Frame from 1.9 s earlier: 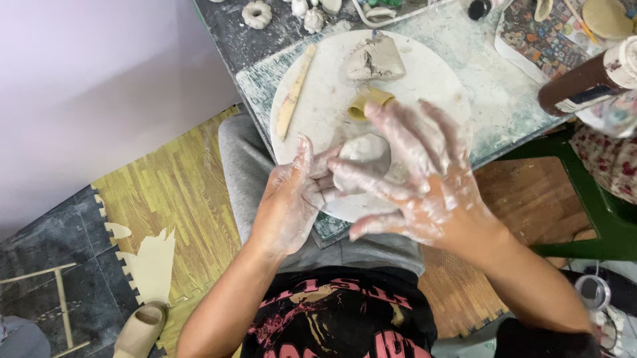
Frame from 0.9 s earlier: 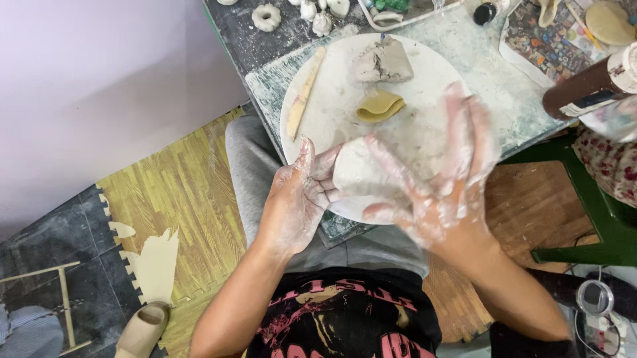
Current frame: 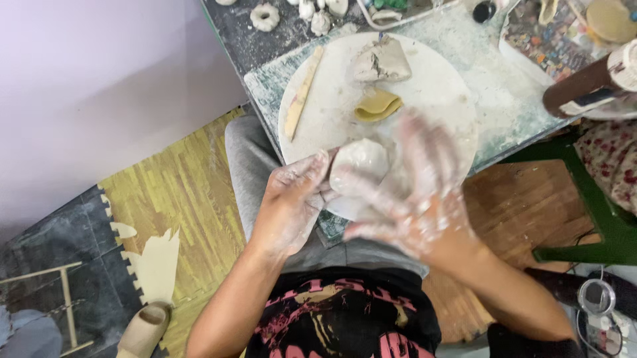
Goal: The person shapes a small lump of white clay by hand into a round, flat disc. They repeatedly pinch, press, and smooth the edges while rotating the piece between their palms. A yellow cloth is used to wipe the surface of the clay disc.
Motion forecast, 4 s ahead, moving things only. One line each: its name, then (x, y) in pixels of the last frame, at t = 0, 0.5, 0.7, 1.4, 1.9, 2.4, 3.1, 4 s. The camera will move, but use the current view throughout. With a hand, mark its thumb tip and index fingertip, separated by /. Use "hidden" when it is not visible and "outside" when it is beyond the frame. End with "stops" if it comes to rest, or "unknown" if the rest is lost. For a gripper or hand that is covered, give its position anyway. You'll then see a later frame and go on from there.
white clay disc: (359, 167) (356, 168) (354, 167) (368, 181) (367, 179) (360, 183) (361, 180) (361, 218)
left hand: (318, 164)/(343, 152) (325, 170)/(341, 156) (326, 168)/(344, 154) (343, 193)/(353, 178) (341, 191)/(356, 173) (347, 201)/(343, 173) (355, 192)/(355, 157) (357, 203)/(362, 180)
right hand: (346, 227)/(352, 153) (344, 228)/(355, 156) (348, 234)/(356, 163) (364, 194)/(370, 164) (367, 188)/(368, 158) (382, 185)/(385, 166) (386, 179)/(383, 161) (394, 212)/(387, 192)

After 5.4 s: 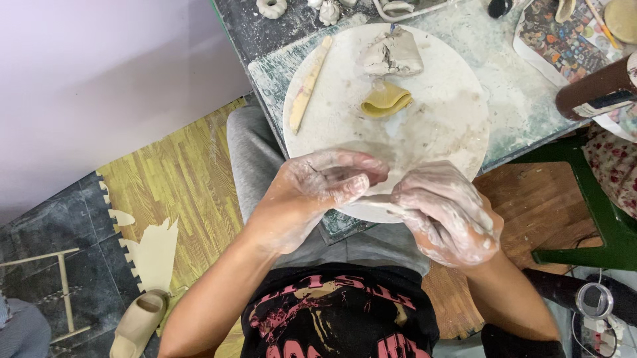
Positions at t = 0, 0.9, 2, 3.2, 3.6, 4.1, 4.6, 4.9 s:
white clay disc: (376, 204) (364, 186) (361, 182) (358, 186) (364, 193) stops
left hand: (361, 198)/(371, 169) (366, 215)/(356, 148) (363, 210)/(366, 165) (363, 210)/(368, 172) (364, 220)/(373, 185) (358, 201)/(369, 180) (352, 197)/(358, 173) (365, 204)/(367, 181)
right hand: (390, 211)/(399, 198) (373, 233)/(410, 169) (379, 196)/(385, 159) (387, 183)/(383, 173) (373, 195)/(388, 182) (380, 196)/(378, 177) (382, 185)/(376, 176) (373, 188)/(379, 179)

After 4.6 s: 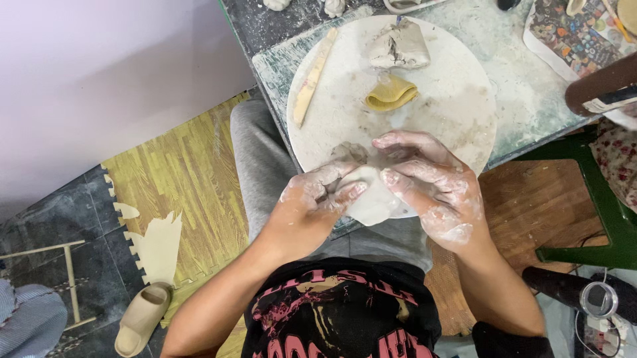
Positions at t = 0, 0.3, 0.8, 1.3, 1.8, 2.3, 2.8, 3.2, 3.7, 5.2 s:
white clay disc: (369, 194) (368, 195) (366, 192) (367, 180) (387, 188) (386, 187) (385, 191) (373, 195) (370, 211) (408, 172)
left hand: (356, 194)/(363, 170) (370, 201)/(372, 178) (368, 206)/(370, 187) (361, 191)/(361, 168) (376, 187)/(374, 167) (374, 192)/(382, 169) (372, 195)/(371, 179) (377, 206)/(364, 187) (364, 201)/(371, 182) (381, 188)/(380, 173)
right hand: (387, 182)/(381, 174) (377, 186)/(383, 176) (386, 193)/(384, 171) (384, 190)/(388, 167) (390, 198)/(402, 172) (395, 200)/(400, 179) (393, 212)/(397, 183) (388, 214)/(387, 188) (385, 211)/(386, 187) (399, 191)/(399, 164)

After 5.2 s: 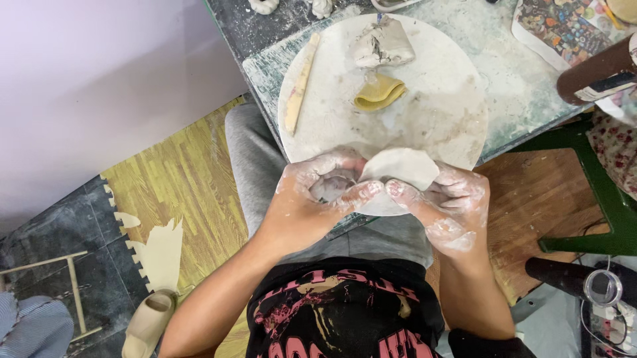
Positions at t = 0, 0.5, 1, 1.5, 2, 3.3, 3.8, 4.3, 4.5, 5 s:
white clay disc: (398, 172) (387, 173) (381, 175) (382, 175) (377, 172) (394, 167) (386, 170) (377, 174) (376, 174) (380, 180)
left hand: (372, 189)/(370, 174) (371, 185)/(362, 179) (361, 189)/(357, 176) (365, 196)/(365, 181) (377, 191)/(368, 165) (389, 200)/(383, 176) (374, 201)/(373, 184) (365, 187)/(363, 173) (360, 188)/(360, 169) (362, 193)/(362, 179)
right hand: (391, 191)/(389, 164) (383, 193)/(384, 168) (391, 189)/(390, 169) (389, 181)/(392, 162) (382, 178)/(384, 161) (404, 179)/(403, 179) (396, 188)/(395, 166) (380, 192)/(389, 164) (375, 191)/(395, 168) (384, 195)/(392, 172)

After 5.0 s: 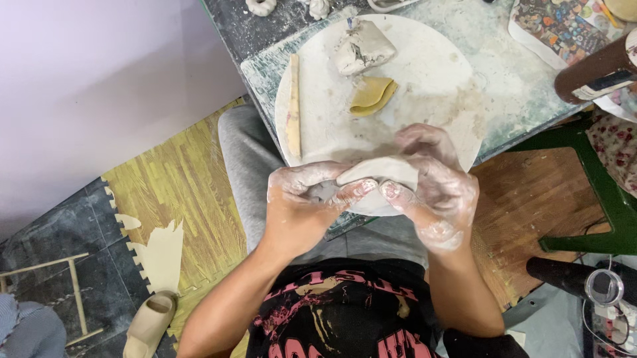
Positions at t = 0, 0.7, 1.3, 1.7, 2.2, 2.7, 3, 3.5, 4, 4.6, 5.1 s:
white clay disc: (379, 176) (383, 199) (366, 198) (375, 193) (369, 183) (353, 176) (356, 163) (361, 166) (361, 172) (376, 188) (373, 193)
left hand: (361, 189)/(361, 175) (373, 216)/(376, 183) (364, 216)/(358, 186) (369, 210)/(363, 180) (358, 199)/(347, 178) (345, 190)/(333, 166) (332, 172)/(337, 144) (333, 171)/(346, 140) (323, 168)/(345, 147) (338, 195)/(354, 165) (336, 204)/(351, 168)
right hand: (383, 192)/(391, 169) (383, 218)/(401, 192) (367, 222)/(380, 189) (357, 239)/(377, 180) (361, 238)/(404, 157) (350, 242)/(396, 155) (356, 239)/(395, 149) (345, 223)/(365, 143) (353, 232)/(370, 172) (358, 221)/(382, 157) (385, 236)/(402, 165)

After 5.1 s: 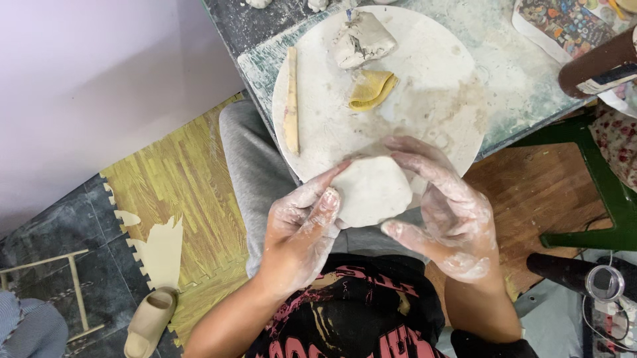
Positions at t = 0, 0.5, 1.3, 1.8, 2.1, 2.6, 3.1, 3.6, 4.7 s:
white clay disc: (371, 191) (386, 193) (386, 204) (380, 200) (381, 194) (371, 185) (369, 197) (359, 191) (370, 201)
left hand: (334, 202)/(349, 166) (361, 210)/(373, 165) (363, 205)/(363, 190) (372, 209)/(360, 197) (367, 197)/(363, 179) (358, 175)/(359, 163) (365, 192)/(373, 171) (372, 210)/(373, 178) (358, 215)/(374, 178)
right hand: (383, 234)/(400, 163) (404, 219)/(414, 194) (398, 208)/(404, 186) (381, 207)/(387, 189) (383, 198)/(399, 146) (384, 200)/(391, 181) (387, 207)/(391, 187) (384, 208)/(393, 185) (378, 211)/(388, 183)

